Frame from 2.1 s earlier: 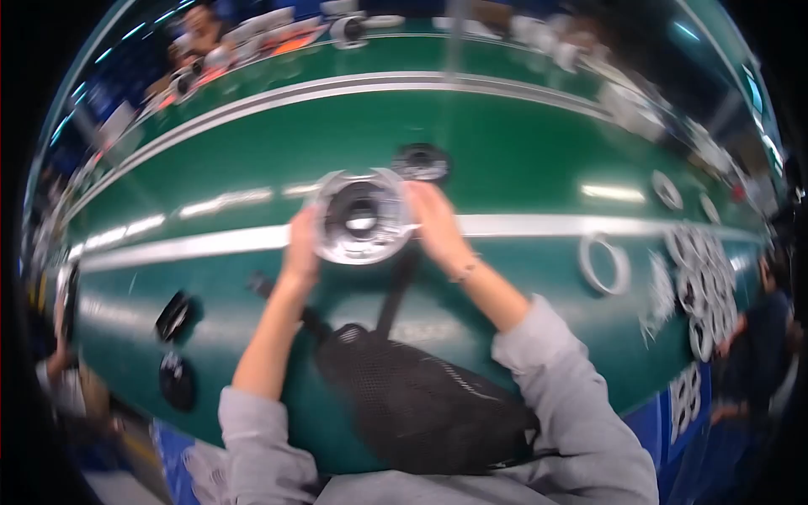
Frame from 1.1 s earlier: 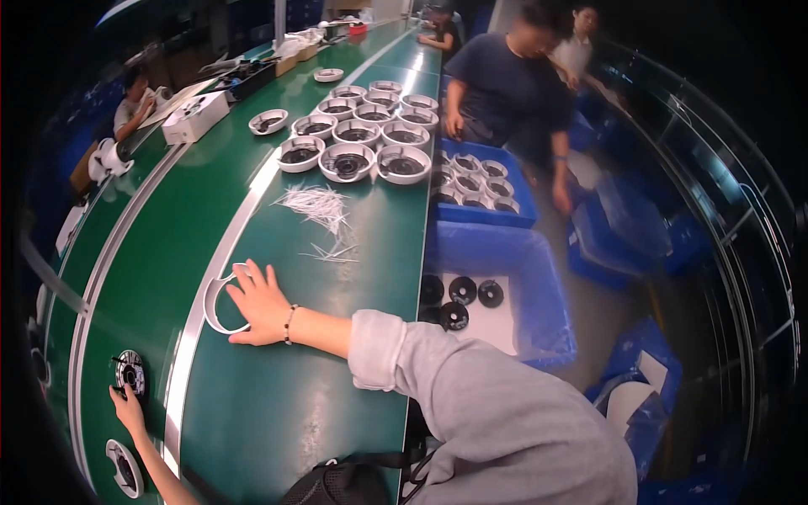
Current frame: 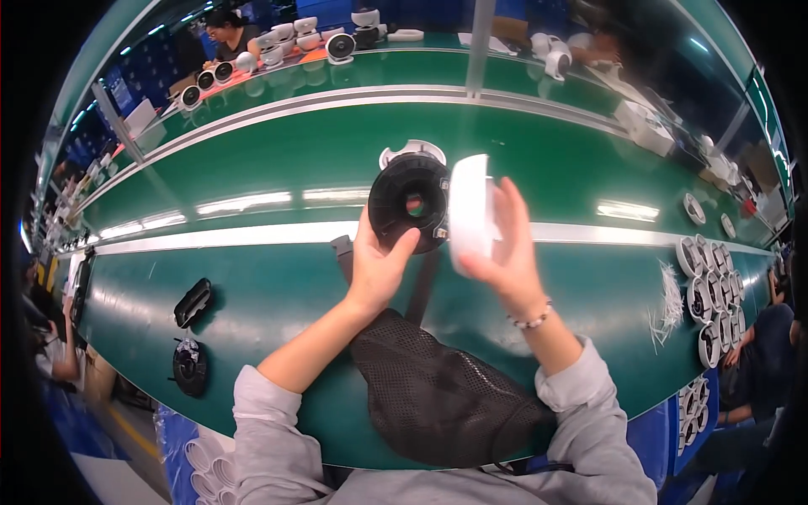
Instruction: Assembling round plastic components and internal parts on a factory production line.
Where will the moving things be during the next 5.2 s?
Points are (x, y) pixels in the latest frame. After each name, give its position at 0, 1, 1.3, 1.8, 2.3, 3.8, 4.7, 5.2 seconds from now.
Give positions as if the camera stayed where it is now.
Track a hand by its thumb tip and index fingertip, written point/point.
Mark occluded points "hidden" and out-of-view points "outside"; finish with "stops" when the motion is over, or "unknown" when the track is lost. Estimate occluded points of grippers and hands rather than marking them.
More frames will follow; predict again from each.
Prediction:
black round insert with circuit board: (410, 202) (413, 253) (373, 240) (384, 237) (388, 246) (367, 244) (366, 175) (369, 200)
white plastic ring housing: (471, 215) (411, 254) (389, 231) (388, 224) (391, 227) (364, 247) (366, 175) (369, 200)
left hand: (418, 231)/(396, 190) (383, 198)/(450, 205) (342, 196)/(404, 200) (339, 207)/(405, 207) (359, 204)/(419, 213) (336, 222)/(384, 227) (336, 164)/(349, 164) (287, 299)/(291, 273)
right hand: (457, 259)/(506, 179) (432, 302)/(453, 184) (414, 298)/(433, 167) (398, 299)/(433, 183) (406, 303)/(427, 181) (366, 318)/(398, 190) (390, 255)/(432, 202) (430, 224)/(442, 199)

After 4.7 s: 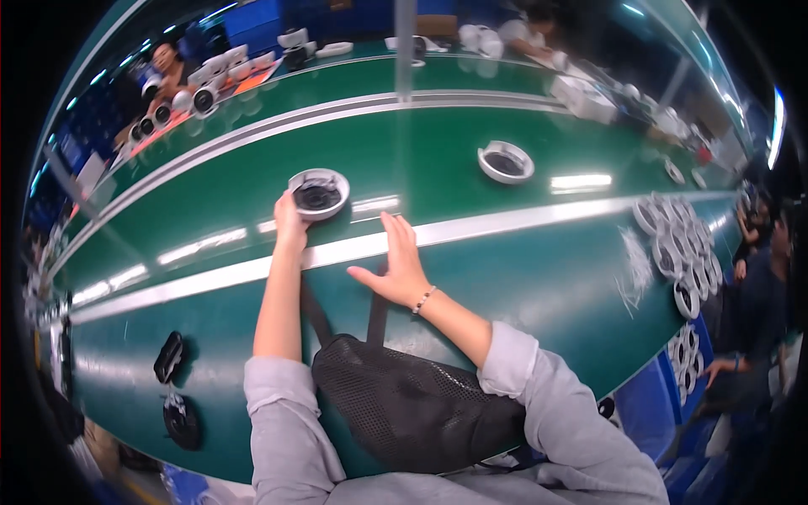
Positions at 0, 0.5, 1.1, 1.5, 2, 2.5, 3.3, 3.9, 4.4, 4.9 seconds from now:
black round insert with circuit board: (318, 196) (513, 166) stops
white plastic ring housing: (318, 196) (513, 166) stops
stack of white plastic rings: outside outside outside (283, 494) (284, 499) (293, 496) (385, 449) (572, 281) (576, 265) (572, 261)
left hand: (287, 189)/(300, 187) (261, 337)/(259, 310) outside (295, 481)/(266, 488) (293, 492)/(284, 499) (297, 495)/(296, 498) (384, 379)/(417, 370) (553, 267)/(555, 266) (562, 254)/(551, 233) (561, 216)/(535, 211)
right hand: (354, 273)/(388, 213) (389, 234)/(398, 208) (313, 353)/(278, 326) (353, 358)/(319, 336) (342, 376)/(319, 344) (344, 381)/(319, 355) (340, 418)/(322, 374) (621, 302)/(575, 270) (607, 251)/(628, 231) (610, 239)/(609, 229)

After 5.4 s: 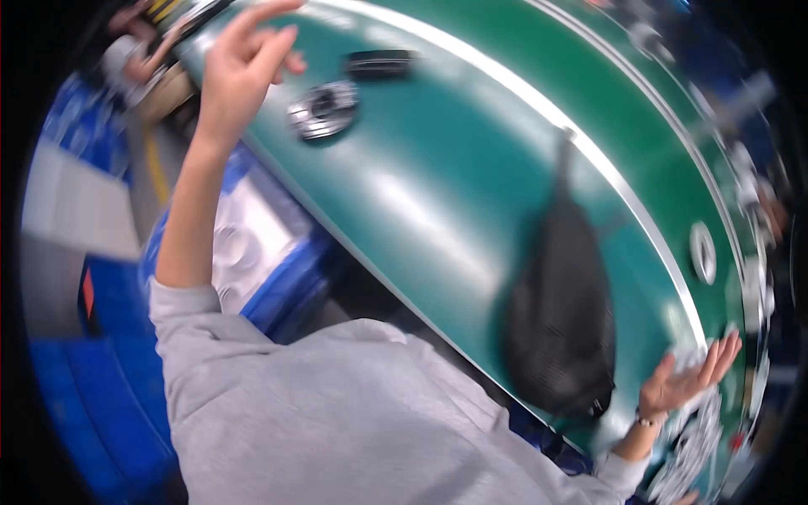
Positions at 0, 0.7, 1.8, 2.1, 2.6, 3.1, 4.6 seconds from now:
stack of white plastic rings: hidden (248, 254) (620, 311) (624, 366) (633, 386) (643, 388) (643, 388)
left hand: (292, 33)/(300, 17) (274, 265)/(262, 255) (613, 280)/(635, 258) (633, 355)/(638, 341) (631, 380)/(638, 334) (473, 74)/(484, 63) (243, 193)/(243, 190)
right hand: (684, 350)/(726, 337) (597, 281)/(608, 243) (621, 386)/(657, 307) (619, 410)/(633, 385) (633, 427)/(641, 420) (610, 340)/(626, 324) (577, 255)/(585, 229)

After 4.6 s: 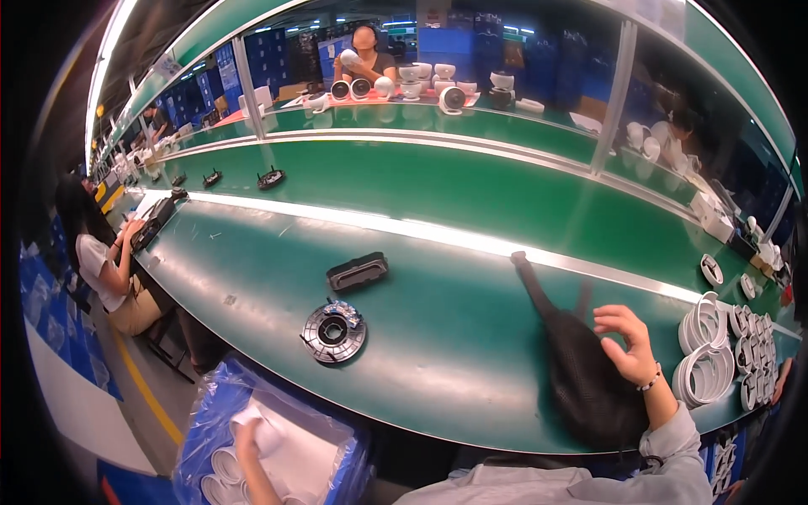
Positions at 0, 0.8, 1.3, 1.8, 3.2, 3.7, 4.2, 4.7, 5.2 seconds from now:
stack of white plastic rings: (258, 432) (679, 320) (667, 312) (677, 310) stops
white plastic ring housing: hidden hidden hidden (681, 301) (684, 296) (691, 303) (687, 299) (606, 323) (616, 325)
left hand: (256, 419)/(254, 415) (663, 307)/(662, 306) (653, 318)/(652, 291) (577, 337)/(591, 329) (543, 344)/(552, 339) (547, 338)/(559, 332) (380, 254)/(391, 280) (426, 263)/(407, 263) (510, 174)/(492, 153)
right hand: (604, 344)/(599, 320) (683, 340)/(702, 325) (674, 327)/(704, 306) (623, 338)/(619, 318) (659, 315)/(664, 312) (688, 301)/(693, 289) (710, 278)/(715, 269) (618, 303)/(616, 296) (602, 358)/(615, 307)

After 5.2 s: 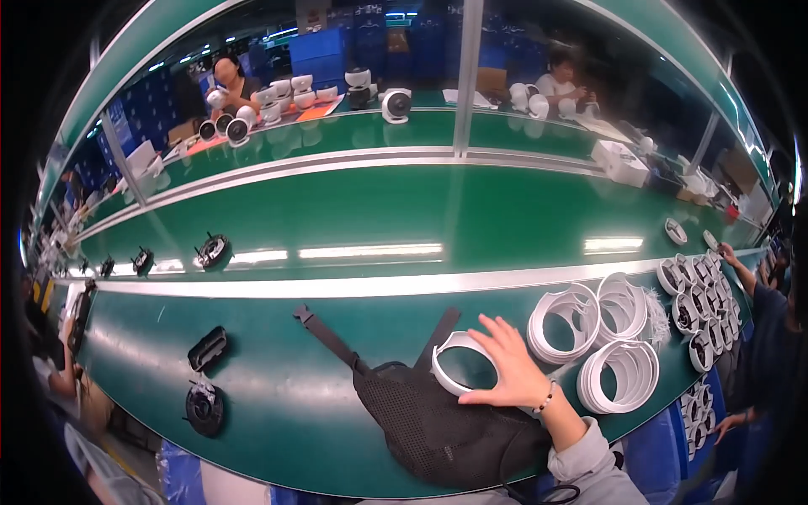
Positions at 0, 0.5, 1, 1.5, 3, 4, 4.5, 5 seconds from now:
white plastic ring housing: (466, 364) (466, 361) (468, 357) (482, 356) (440, 304) (438, 313) (436, 311) (444, 310)
black round insert with circuit board: (205, 408) (205, 408) (205, 408) (205, 408) (417, 306) (430, 314) (431, 312) (438, 308)
left hand: (234, 272)/(196, 271) (184, 253)/(148, 242) (168, 349)/(139, 332) (188, 400)/(172, 395) (381, 274)/(435, 271) (376, 287)/(443, 283) (396, 293)/(439, 281) (429, 325)/(449, 284)
right hand: (467, 391)/(476, 330) (471, 400)/(473, 337) (483, 392)/(477, 326) (499, 388)/(493, 306) (423, 343)/(481, 272) (415, 358)/(471, 274) (412, 354)/(468, 276) (414, 353)/(477, 270)

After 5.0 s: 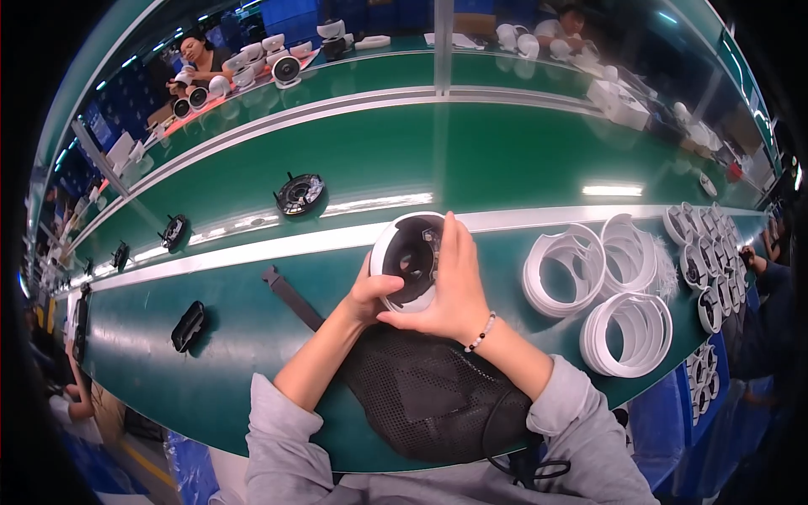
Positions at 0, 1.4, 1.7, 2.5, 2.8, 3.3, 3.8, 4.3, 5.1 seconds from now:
white plastic ring housing: (412, 263) (409, 253) (424, 239) (414, 232) (412, 228) (411, 244) (375, 215) (346, 176) (383, 169)
black round insert with circuit board: (413, 260) (405, 252) (424, 238) (411, 229) (410, 227) (409, 243) (375, 219) (346, 176) (383, 170)
white plastic ring housing: hidden hidden hidden hidden hidden (566, 259) (566, 259) (558, 267) (454, 292)
black round insert with circuit board: (300, 194) (300, 194) (300, 194) (300, 194) (300, 194) (300, 194) (300, 194) (300, 194) (422, 196)
left hand: (397, 281)/(422, 231) (373, 260)/(410, 221) (380, 214)/(393, 217) (352, 218)/(367, 201) (353, 211)/(370, 198) (361, 217)/(376, 214) (334, 193)/(349, 201) (321, 167)/(317, 177) (413, 206)/(400, 184)
right hand: (388, 313)/(451, 212) (421, 257)/(458, 203) (484, 208)/(443, 216) (439, 249)/(426, 267) (439, 241)/(424, 259) (470, 214)/(430, 228) (490, 224)/(501, 205) (588, 254)/(597, 246) (485, 265)/(489, 261)

